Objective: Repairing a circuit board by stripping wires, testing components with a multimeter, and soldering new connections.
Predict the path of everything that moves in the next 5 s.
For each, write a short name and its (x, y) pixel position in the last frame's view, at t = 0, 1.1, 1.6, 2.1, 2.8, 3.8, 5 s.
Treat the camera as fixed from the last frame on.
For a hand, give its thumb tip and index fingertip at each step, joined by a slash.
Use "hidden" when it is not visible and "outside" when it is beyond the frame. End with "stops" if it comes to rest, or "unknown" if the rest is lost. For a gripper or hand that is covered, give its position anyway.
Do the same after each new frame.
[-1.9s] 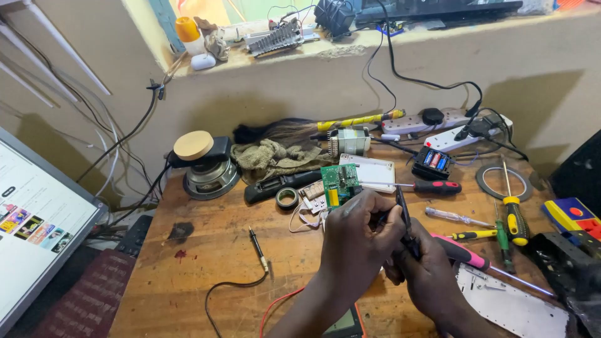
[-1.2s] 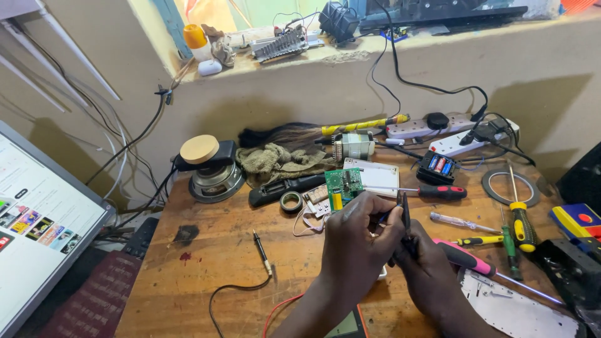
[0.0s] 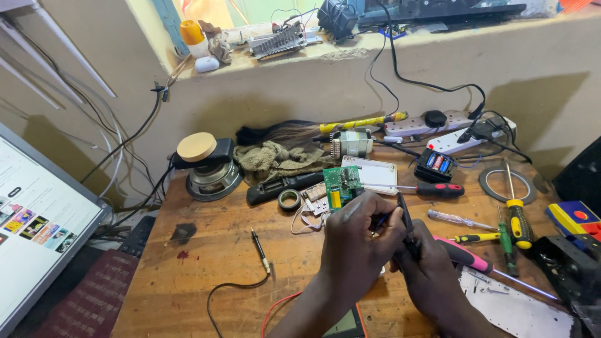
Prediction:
left hand: (396, 213)/(391, 218) (397, 216)/(391, 218) (385, 218)/(384, 223) (388, 217)/(385, 223) (394, 207)/(392, 208) (391, 209)/(391, 214) (397, 211)/(397, 206)

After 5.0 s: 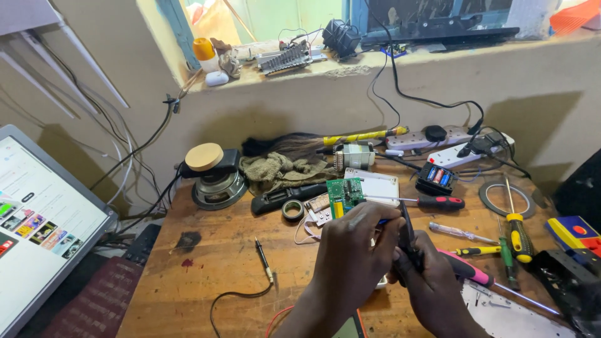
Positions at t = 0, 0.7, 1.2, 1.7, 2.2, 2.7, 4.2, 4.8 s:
black needle-nose pliers: (409, 248) (410, 249) (409, 249) (415, 242) (432, 225) (419, 221) (361, 254) (359, 257)
short blue wire: hidden hidden hidden (379, 218) (380, 220) (326, 232) (320, 244) (319, 245)
left hand: (397, 221)/(397, 217) (398, 219)/(396, 219) (399, 219)/(396, 226) (396, 219)/(395, 217) (395, 224)/(394, 219) (329, 234)/(335, 235) (335, 240)/(332, 238) (332, 242)/(333, 245)
right hand: (395, 251)/(394, 255) (396, 249)/(397, 258) (394, 251)/(397, 256) (401, 244)/(398, 240) (421, 233)/(432, 213) (406, 229)/(409, 217) (352, 267)/(355, 258) (349, 268)/(346, 255)

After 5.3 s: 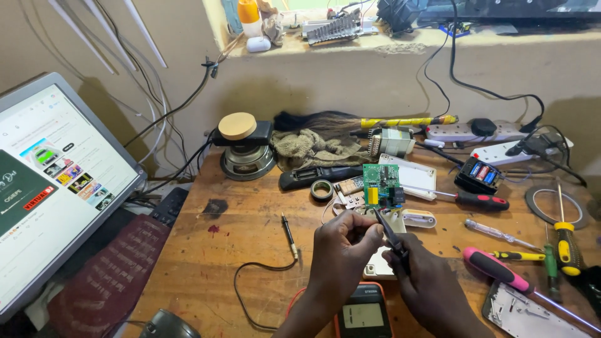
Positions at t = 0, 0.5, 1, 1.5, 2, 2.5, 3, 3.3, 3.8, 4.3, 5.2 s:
black needle-nose pliers: (398, 248) (400, 243) (406, 244) (406, 244) (406, 245) (404, 244) (406, 250) (442, 224) (462, 261) (465, 265) (472, 272)
short blue wire: (363, 229) (365, 230) (379, 237) (381, 240) (379, 241) (378, 241) hidden hidden hidden hidden hidden
left hand: (378, 229)/(377, 234) (379, 230)/(378, 226) (394, 236)/(394, 233) (396, 237)/(393, 233) (396, 237)/(391, 236) (394, 238)/(389, 235) (394, 236)/(394, 233) (398, 238)/(400, 232) (386, 232)/(396, 235) (373, 223)/(384, 232) (371, 214)/(368, 196)
right hand: (388, 257)/(390, 243) (387, 254)/(385, 250) (395, 253)/(385, 240) (399, 257)/(393, 247) (398, 256)/(401, 255) (398, 259)/(394, 248) (393, 259)/(386, 254) (426, 235)/(426, 231) (451, 274)/(468, 259) (411, 251)/(412, 240) (390, 215)/(392, 211)

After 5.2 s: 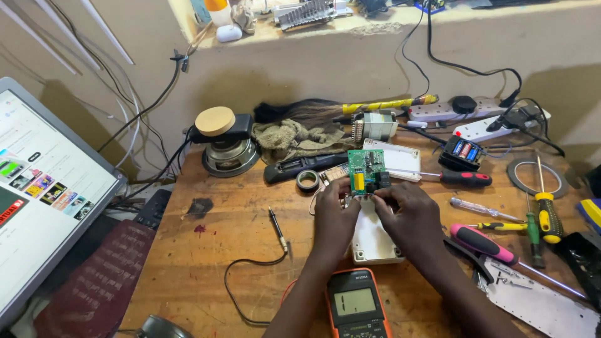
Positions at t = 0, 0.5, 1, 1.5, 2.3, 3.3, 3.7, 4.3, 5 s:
left hand: (355, 200)/(352, 182) (358, 198)/(357, 184) (359, 196)/(357, 184) (359, 195)/(357, 185) (359, 199)/(358, 192) (365, 195)/(362, 196) (361, 198)/(360, 197) (362, 203)/(361, 199) (362, 193)/(367, 184)
right hand: (375, 199)/(376, 195) (372, 201)/(377, 202) (371, 204)/(375, 204) (372, 206)/(373, 204) (369, 200)/(376, 200) (370, 203)/(379, 209) (369, 203)/(376, 207) (371, 203)/(378, 207) (399, 194)/(396, 196)

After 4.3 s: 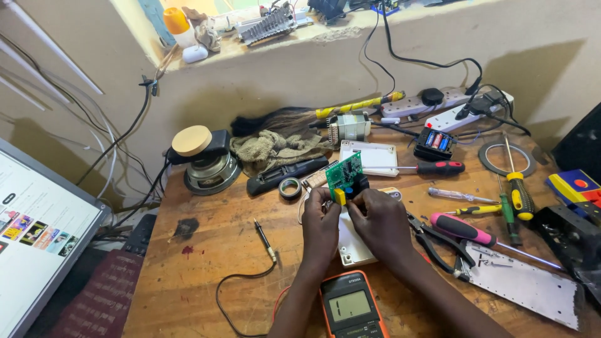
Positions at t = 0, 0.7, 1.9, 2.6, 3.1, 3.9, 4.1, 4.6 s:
short blue wire: hidden hidden (463, 236) (425, 238) (412, 230) (321, 211) (322, 213) (325, 214)
blue soldering iron: hidden hidden outside outside outside (406, 230) (397, 245) (397, 243)
left hand: (339, 204)/(338, 202) (335, 195)/(339, 186) (463, 243)/(467, 236) (427, 244)/(427, 239) (411, 230)/(415, 235) (316, 216)/(323, 219) (322, 217)/(323, 219) (323, 219)/(325, 220)
right hand: (349, 204)/(356, 207) (371, 192)/(369, 194) outside outside outside (388, 233)/(403, 223) (384, 252)/(392, 240) (385, 251)/(394, 239)

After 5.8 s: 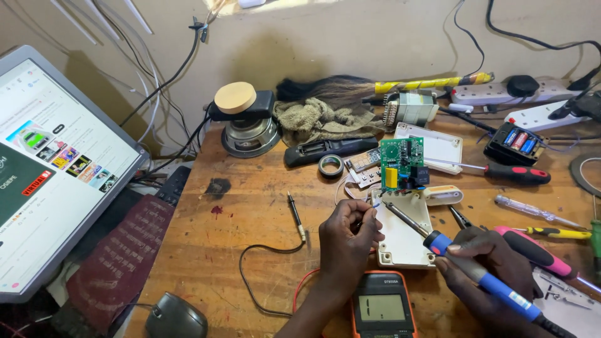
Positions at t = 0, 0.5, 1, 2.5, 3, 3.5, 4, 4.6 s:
right hand: (439, 263)/(455, 253) (443, 253)/(458, 245) (440, 255)/(453, 246) (445, 263)/(457, 253) (448, 263)/(459, 253) (445, 270)/(455, 259) (448, 269)/(464, 268) (450, 263)/(459, 258)

